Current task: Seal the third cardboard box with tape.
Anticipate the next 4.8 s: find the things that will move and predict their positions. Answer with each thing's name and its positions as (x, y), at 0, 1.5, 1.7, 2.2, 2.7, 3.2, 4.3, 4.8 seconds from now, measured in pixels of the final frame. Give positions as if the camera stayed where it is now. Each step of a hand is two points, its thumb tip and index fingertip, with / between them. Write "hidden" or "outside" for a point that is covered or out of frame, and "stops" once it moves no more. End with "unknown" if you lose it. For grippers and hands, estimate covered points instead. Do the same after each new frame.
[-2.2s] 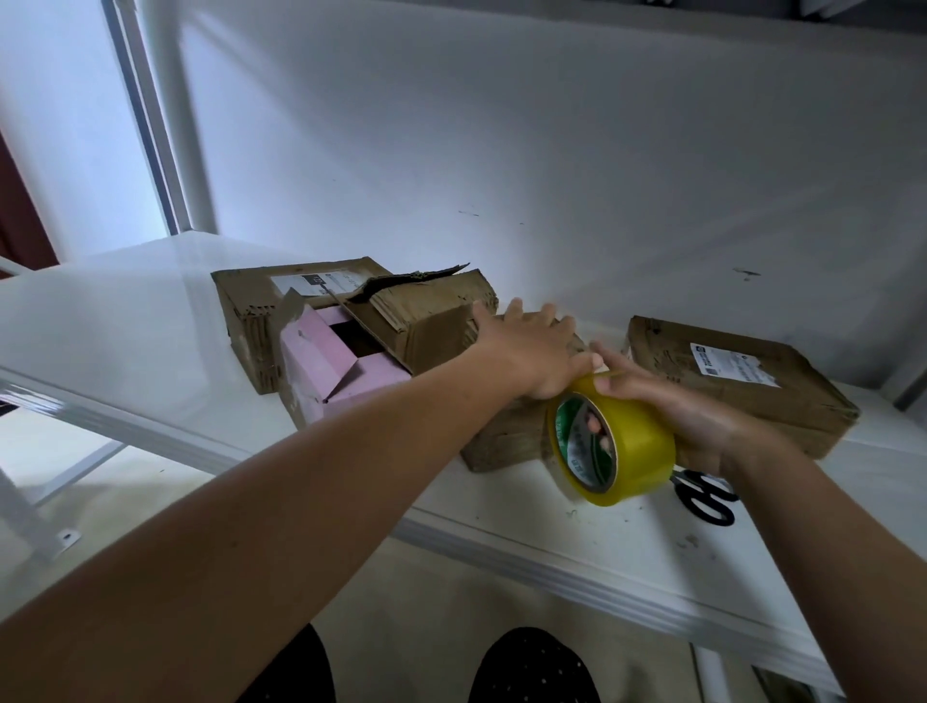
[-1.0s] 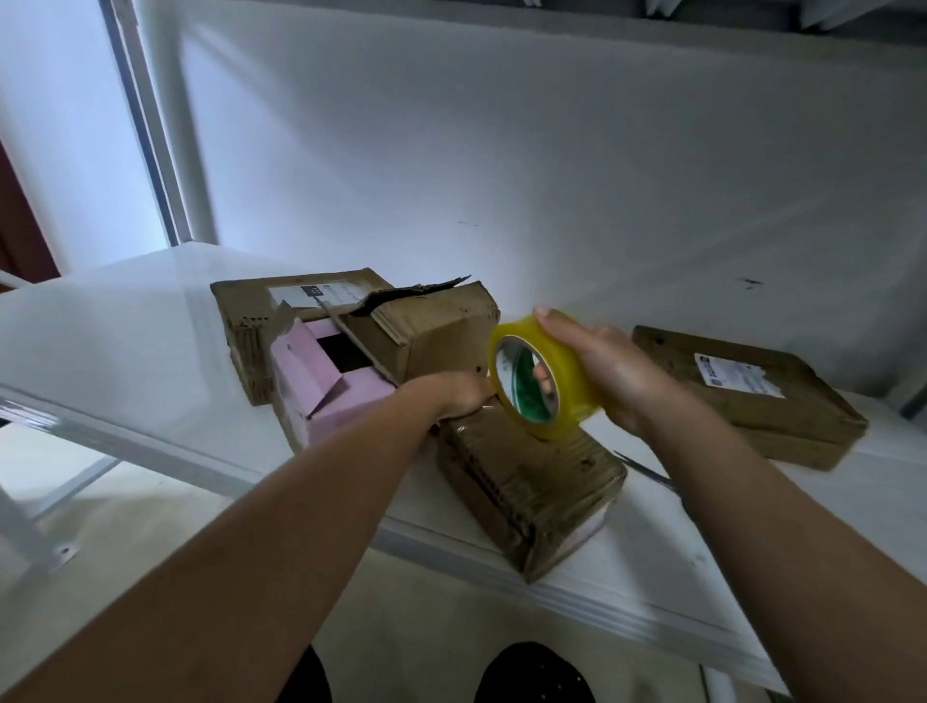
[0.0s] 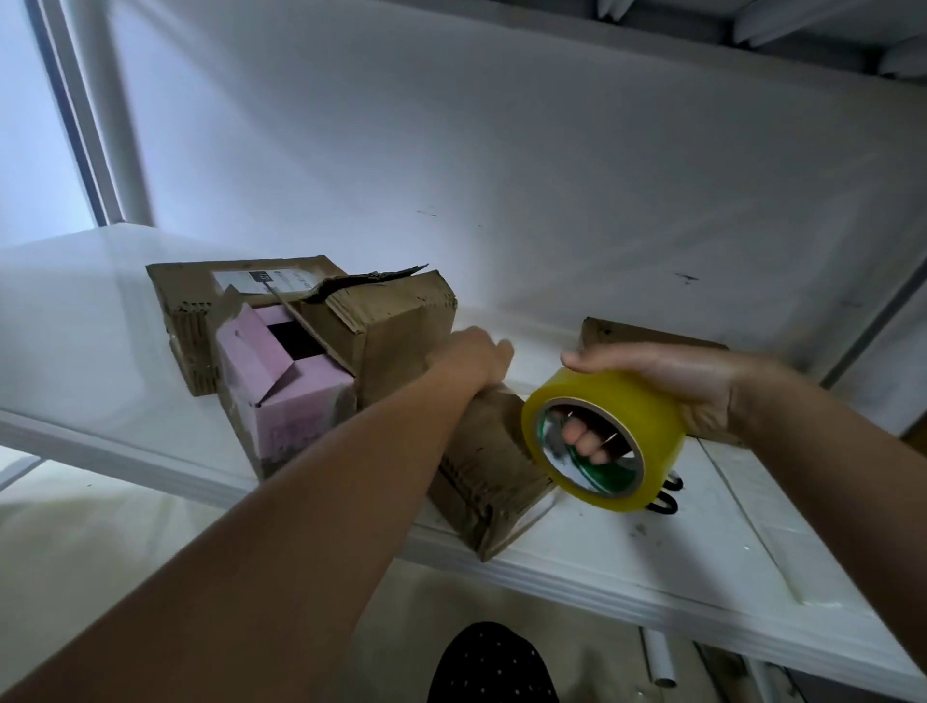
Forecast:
yellow tape roll: (603, 438) (612, 528) (613, 524) (577, 315) (561, 303) (569, 320) (577, 429) (553, 358)
small brown cardboard box: (492, 471) (478, 457) (480, 455) (493, 410) (499, 431) (482, 409) (481, 392) (516, 440)
left hand: (500, 344)/(473, 350) (495, 374)/(448, 384) (493, 367)/(445, 383) (509, 299)/(513, 321) (581, 422)/(505, 307) (522, 378)/(465, 303) (532, 359)/(486, 305) (474, 354)/(466, 394)
right hand: (564, 364)/(561, 431) (563, 454)/(574, 508) (567, 449)/(572, 503) (597, 249)/(554, 277) (593, 219)/(554, 276) (541, 244)/(540, 297) (553, 367)/(544, 389) (548, 291)/(556, 333)

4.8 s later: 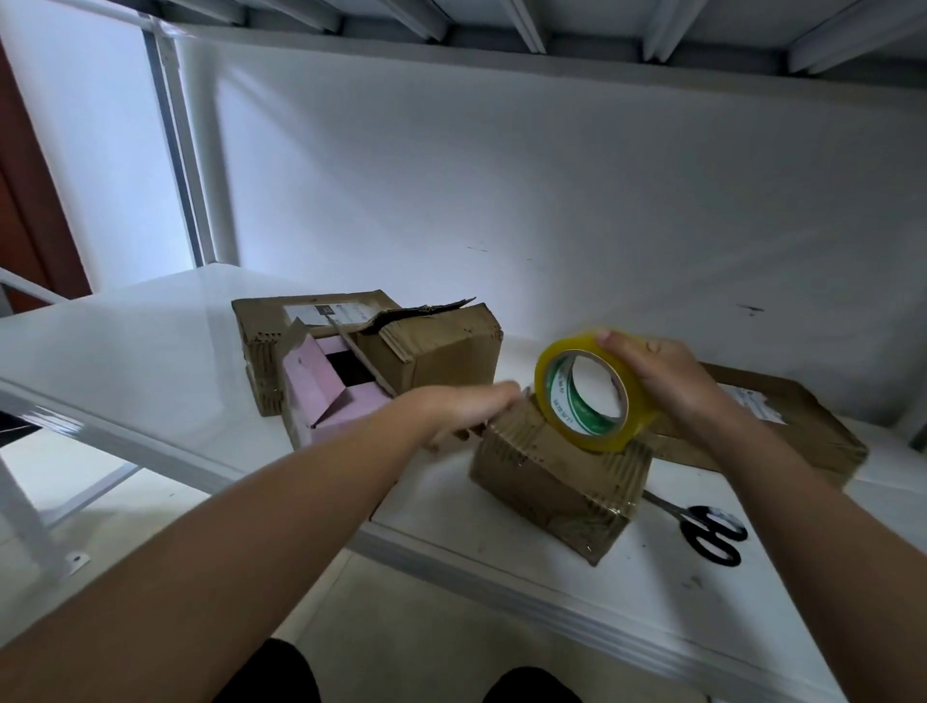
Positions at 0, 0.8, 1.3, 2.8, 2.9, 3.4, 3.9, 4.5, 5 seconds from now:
yellow tape roll: (595, 391) (587, 398) (704, 501) (626, 341) (632, 344) (706, 386) (712, 524) (784, 488) (694, 509)
small brown cardboard box: (559, 474) (549, 480) (550, 480) (589, 493) (590, 495) (601, 460) (603, 453) (594, 448) (591, 451)
left hand: (517, 386)/(510, 425) (519, 386)/(506, 403) (527, 384)/(506, 391) (679, 467)/(574, 357) (677, 465)/(571, 345) (635, 422)/(586, 368) (637, 444)/(601, 358) (623, 457)/(603, 329) (637, 362)/(605, 345)
right hand: (590, 325)/(600, 367) (572, 325)/(574, 377) (640, 427)/(664, 463) (630, 270)/(621, 299) (641, 267)/(629, 297) (680, 293)/(677, 326) (664, 424)/(662, 460) (709, 371)/(714, 417) (643, 416)/(645, 440)

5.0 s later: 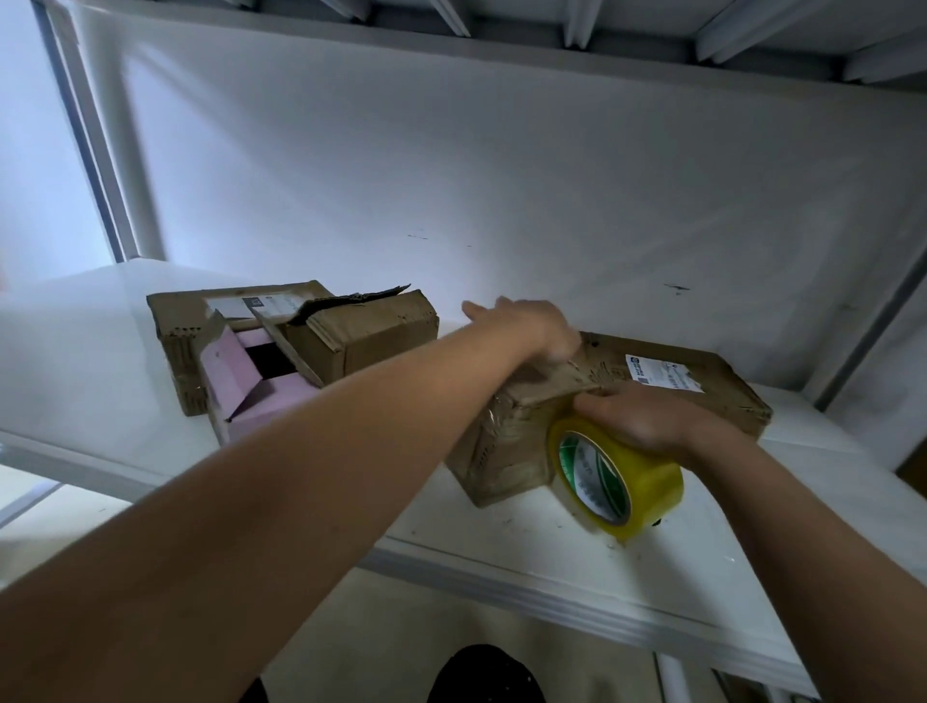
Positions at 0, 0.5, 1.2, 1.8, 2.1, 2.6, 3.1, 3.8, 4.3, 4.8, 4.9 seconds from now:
yellow tape roll: (613, 474) (616, 472) (606, 471) (490, 377) (458, 370) (476, 383) (569, 490) (503, 311) (477, 302) (532, 431) (518, 438)
small brown cardboard box: (521, 428) (520, 435) (498, 439) (443, 452) (442, 456) (441, 465) (450, 462) (452, 423) (452, 427) (447, 413) (444, 413)
left hand: (560, 339)/(533, 325) (598, 347)/(580, 364) (579, 365)/(551, 346) (415, 391)/(433, 402) (434, 361)/(426, 380) (422, 371)/(407, 391) (439, 363)/(412, 385) (484, 293)/(491, 336) (489, 403)/(429, 321) (476, 384)/(425, 300) (468, 399)/(432, 299)
right hand: (564, 390)/(570, 414) (561, 399)/(562, 406) (556, 394)/(555, 399) (483, 318)/(489, 342) (453, 310)/(461, 353) (435, 312)/(460, 357) (509, 414)/(530, 446) (507, 249)/(495, 270) (472, 236)/(468, 267) (507, 358)/(510, 397) (500, 368)/(503, 402)

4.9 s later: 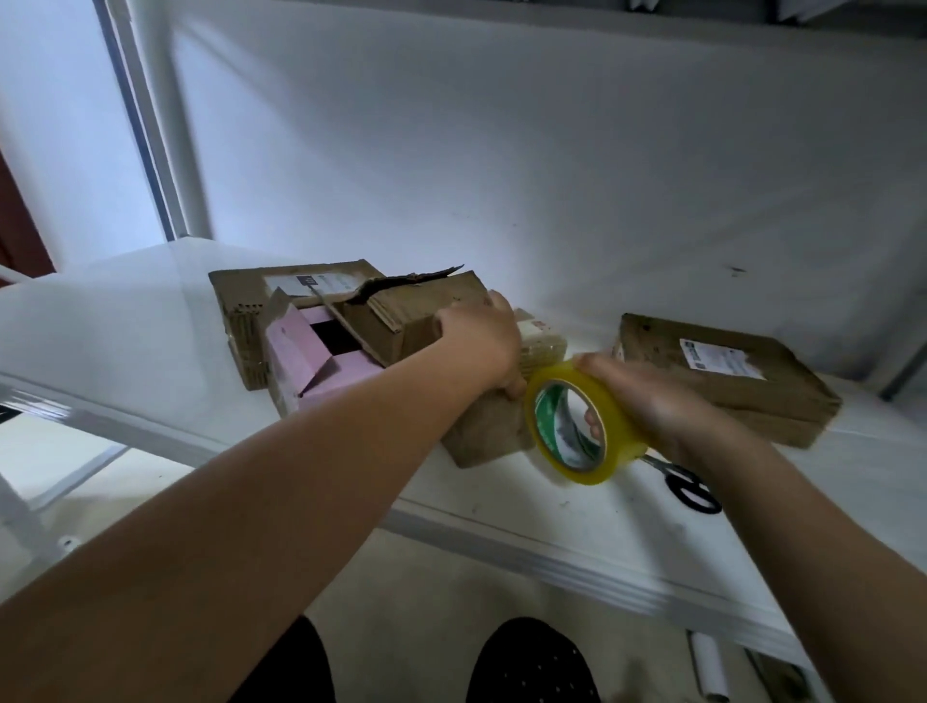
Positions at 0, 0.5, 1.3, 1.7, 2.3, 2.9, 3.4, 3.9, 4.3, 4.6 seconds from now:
yellow tape roll: (584, 422) (606, 345) (573, 364) (697, 418) (701, 504) (615, 422) stops
small brown cardboard box: (501, 394) (563, 443) (541, 461) (543, 459) (548, 461) (493, 442) stops
black-handled scissors: (678, 478) (678, 478) (678, 478) (678, 478) (678, 478) (678, 478) (678, 478) (678, 478) (688, 477) (711, 427)
left hand: (526, 381)/(490, 278) (550, 393)/(523, 413) (504, 367)/(496, 383) (530, 356)/(490, 371) (549, 358)/(540, 368) (540, 365)/(512, 385) (592, 388)/(566, 401) stops
right hand: (568, 350)/(567, 385) (620, 285)/(602, 325) (537, 296)/(551, 343) (624, 353)/(637, 392) (636, 434)/(648, 463) (576, 349)/(598, 380) (583, 346)/(598, 385) (651, 398)/(652, 405) (695, 489)/(683, 460) (710, 429)/(697, 427)

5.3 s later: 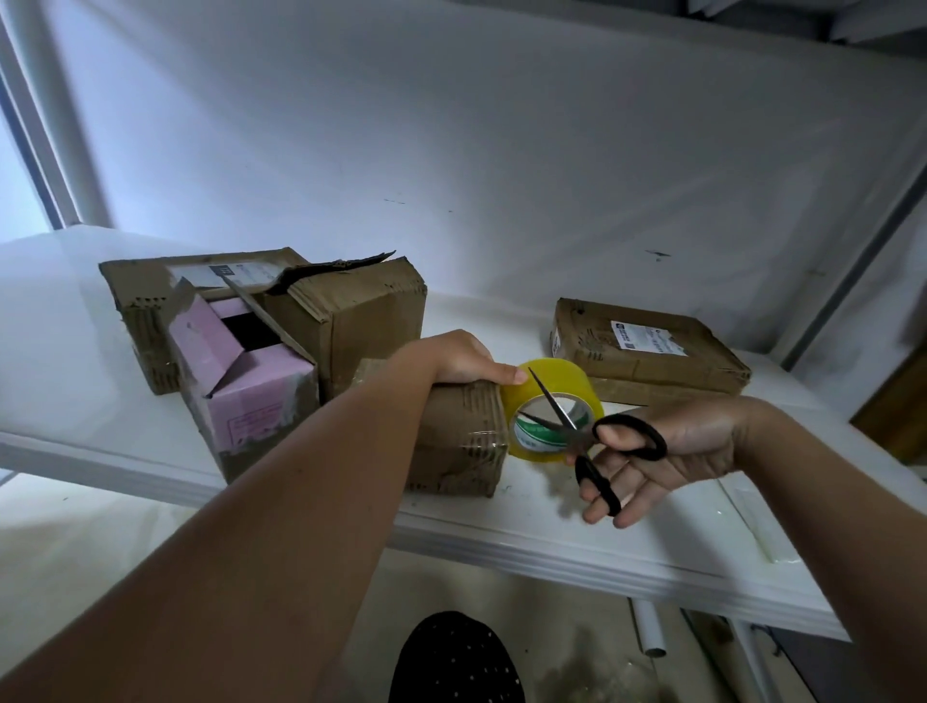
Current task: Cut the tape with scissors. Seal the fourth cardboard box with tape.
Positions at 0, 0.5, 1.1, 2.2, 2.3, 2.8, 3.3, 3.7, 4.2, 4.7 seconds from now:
yellow tape roll: (550, 410) (552, 404) (551, 400) (567, 408) (580, 410) (607, 407) (564, 413) (564, 414) (547, 415) (555, 409)
black-handled scissors: (589, 439) (539, 444) (517, 423) (602, 329) (630, 329) (672, 471) stops
left hand: (526, 375)/(494, 387) (530, 375)/(497, 388) (471, 353)/(468, 366) (508, 376)/(486, 389) (501, 379)/(480, 390) (496, 371)/(484, 386) (531, 357)/(517, 368) (532, 374)/(535, 376) (506, 368)/(504, 385) (509, 360)/(510, 364)
right hand: (618, 445)/(562, 466) (550, 432)/(515, 470) (497, 396)/(495, 436) (613, 277)/(571, 346) (611, 298)/(599, 349) (645, 390)/(643, 371) (545, 410)/(559, 358) (519, 418)/(543, 390) (497, 411)/(531, 362) (510, 410)/(523, 335)

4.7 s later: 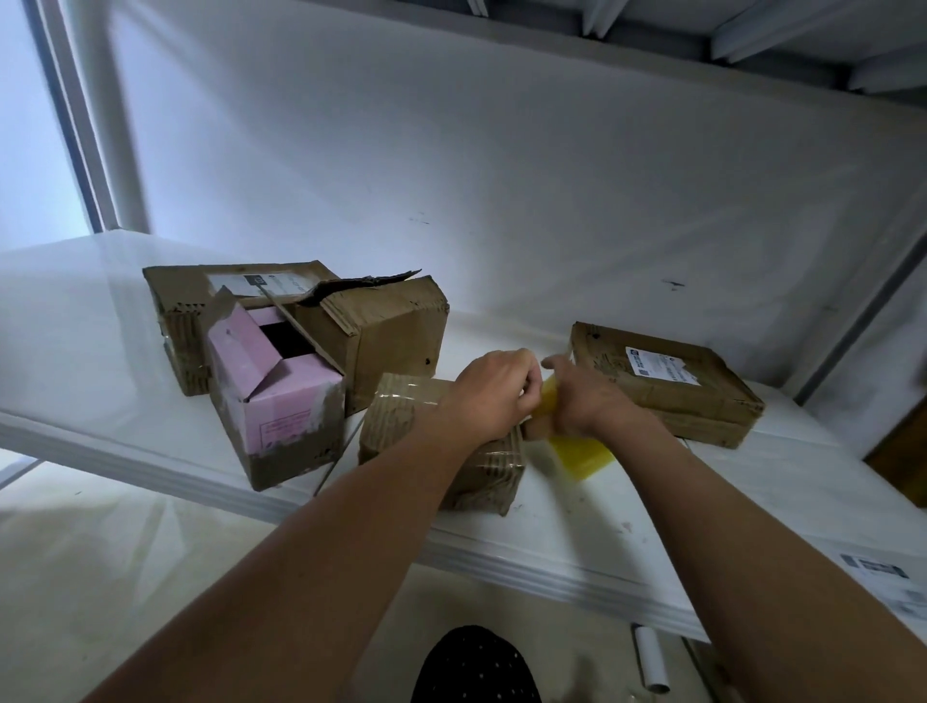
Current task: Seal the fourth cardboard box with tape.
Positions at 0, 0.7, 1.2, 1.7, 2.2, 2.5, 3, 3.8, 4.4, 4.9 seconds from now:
yellow tape roll: (574, 431) (651, 494) (667, 469) (667, 469) (667, 469) (667, 469) (667, 469) (667, 469) (679, 449) (671, 392)
small brown cardboard box: (443, 444) (443, 444) (441, 444) (456, 390) (461, 408) (453, 405) (498, 337) (557, 320) stops
brown cardboard box with torn black-edged flap: (372, 336) (372, 336) (372, 336) (372, 336) (372, 336) (372, 336) (379, 334) (382, 336) (509, 452) (509, 452)
left hand: (529, 380)/(529, 384) (468, 328)/(470, 338) (413, 356)/(398, 382) (482, 337)/(451, 339) (450, 353)/(448, 341) (436, 346)/(431, 330) (411, 297)/(373, 255) (367, 320)/(362, 325) (413, 317)/(410, 333) (615, 308)/(599, 346)
right hand: (528, 429)/(542, 356) (592, 398)/(612, 392) (476, 369)/(477, 406) (510, 421)/(503, 416) (479, 358)/(472, 344) (441, 425)/(445, 353) (516, 354)/(507, 315) (605, 386)/(613, 402) (636, 418)/(635, 394) (653, 371)/(641, 387)

